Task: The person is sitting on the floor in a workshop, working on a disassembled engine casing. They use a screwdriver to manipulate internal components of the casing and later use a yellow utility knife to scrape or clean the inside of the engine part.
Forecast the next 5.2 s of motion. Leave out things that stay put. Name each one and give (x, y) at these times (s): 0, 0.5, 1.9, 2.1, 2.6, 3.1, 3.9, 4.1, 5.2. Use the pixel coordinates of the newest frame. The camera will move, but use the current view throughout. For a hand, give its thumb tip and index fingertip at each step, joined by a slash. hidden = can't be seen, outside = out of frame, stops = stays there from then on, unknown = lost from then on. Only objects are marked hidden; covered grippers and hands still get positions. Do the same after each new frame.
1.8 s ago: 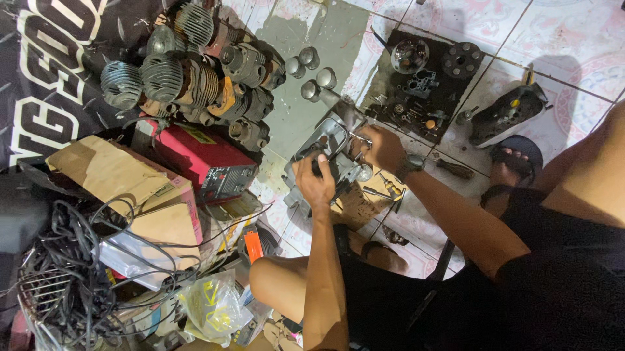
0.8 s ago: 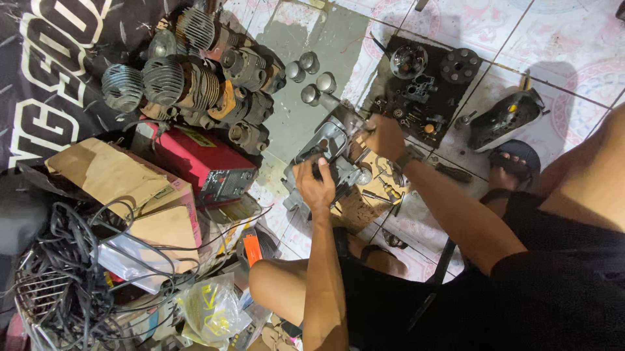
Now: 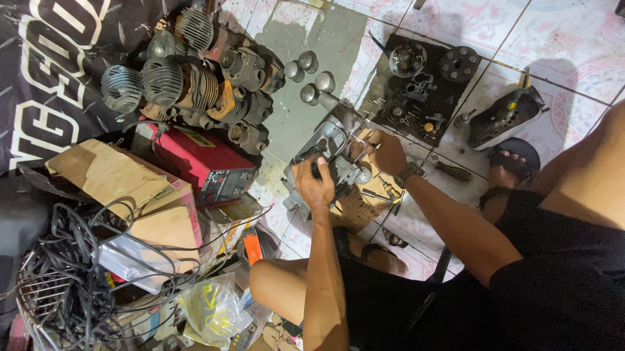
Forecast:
right hand: (367, 147)/(370, 146) (365, 148)/(367, 148) (363, 149)/(354, 138) (355, 143)/(353, 135) (340, 125)/(340, 121) (342, 124)/(347, 118) (364, 150)/(358, 141) (364, 149)/(360, 142) (343, 126)/(345, 122)

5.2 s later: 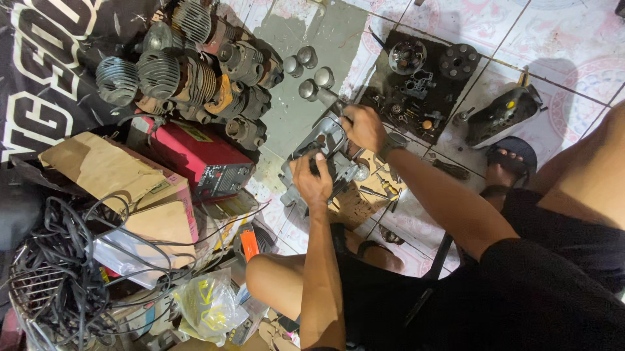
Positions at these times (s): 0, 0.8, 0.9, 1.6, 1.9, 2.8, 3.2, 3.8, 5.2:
metal T-handle socket wrench: (341, 141) (323, 127) (320, 128) (335, 146) (352, 134) (346, 139) stops
right hand: (341, 123)/(344, 119) (329, 121)/(335, 122) (322, 127)/(325, 124) (334, 130)/(334, 129) (364, 130)/(370, 129) (366, 147)/(363, 144) (366, 145)/(359, 142) (363, 146)/(352, 135) (350, 113)/(355, 112)

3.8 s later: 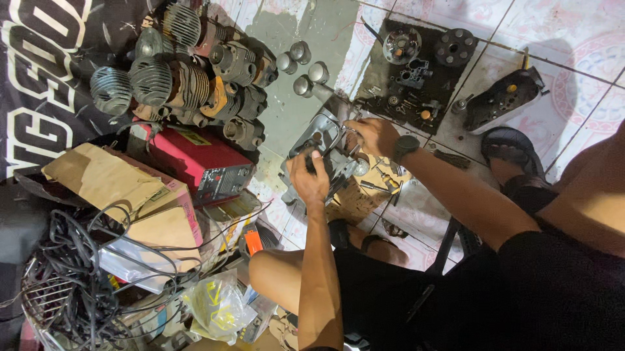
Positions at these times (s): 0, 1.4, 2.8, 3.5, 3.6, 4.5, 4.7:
right hand: (359, 141)/(347, 130) (343, 109)/(348, 107) (358, 143)/(349, 135) (361, 145)/(349, 135) (361, 144)/(351, 137) (336, 119)/(339, 116) (337, 117)/(339, 115)

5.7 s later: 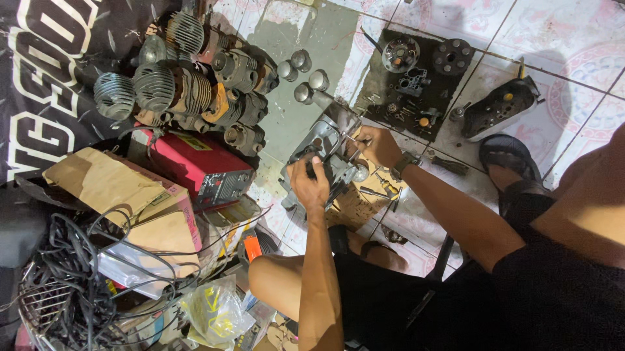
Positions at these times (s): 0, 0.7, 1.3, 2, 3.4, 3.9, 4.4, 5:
right hand: (356, 146)/(356, 144) (351, 143)/(354, 140) (333, 123)/(333, 119) (350, 130)/(357, 128) (334, 130)/(339, 125) (335, 124)/(338, 122) (355, 132)/(360, 130) (358, 147)/(356, 141)

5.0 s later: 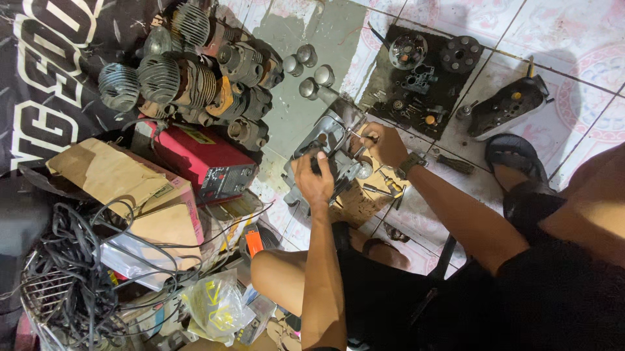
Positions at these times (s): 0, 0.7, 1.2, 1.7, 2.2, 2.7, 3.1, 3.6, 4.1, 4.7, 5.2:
metal T-handle socket wrench: (346, 138) (346, 139) (346, 138) (346, 136) (347, 136) (348, 134) (347, 136) (346, 137) (364, 133) stops
small dark carburetor: (312, 153) (313, 153) (312, 153) (313, 153) (313, 153) (314, 152) (314, 152) (313, 155) (302, 165) stops
left hand: (322, 159)/(320, 161) (321, 159)/(320, 158) (322, 159)/(319, 157) (323, 158)/(321, 157) (322, 157)/(320, 159) (323, 157)/(320, 158) (323, 158)/(321, 159) (311, 162)/(315, 157) (280, 177)/(294, 165) (285, 173)/(294, 164) (287, 169)/(296, 162)
right hand: (363, 143)/(361, 137) (363, 145)/(361, 138) (360, 144)/(346, 133) (357, 148)/(344, 134) (354, 143)/(348, 141) (367, 141)/(356, 129) (364, 144)/(352, 131) (362, 145)/(349, 131) (356, 146)/(344, 127) (357, 149)/(349, 130) (357, 144)/(350, 132)

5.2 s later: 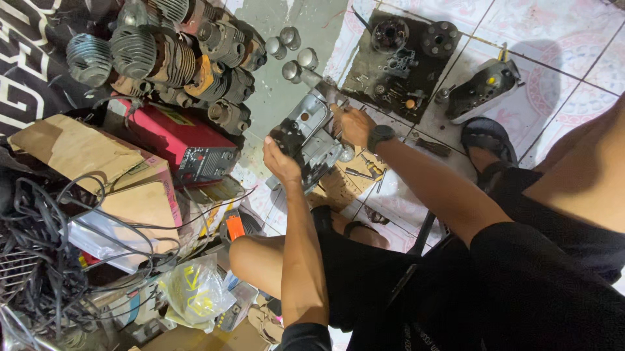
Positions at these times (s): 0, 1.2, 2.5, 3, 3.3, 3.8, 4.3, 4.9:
metal T-handle socket wrench: (344, 109) hidden (427, 180) stops
small dark carburetor: (287, 138) (378, 190) hidden (368, 167) (372, 166) (372, 164) (371, 174) (379, 160)
left hand: (267, 144)/(277, 138) (360, 182)/(380, 182) (335, 181)/(358, 168) (343, 178)/(364, 171) (335, 180)/(370, 166) (350, 180)/(374, 173) (339, 179)/(361, 169) (352, 166)/(368, 157)
right hand: (339, 123)/(332, 110) (433, 176)/(441, 172) (378, 163)/(376, 152) (362, 170)/(361, 158) (380, 147)/(382, 152) (370, 168)/(368, 171) (411, 138)/(411, 141) (504, 90)/(517, 98)

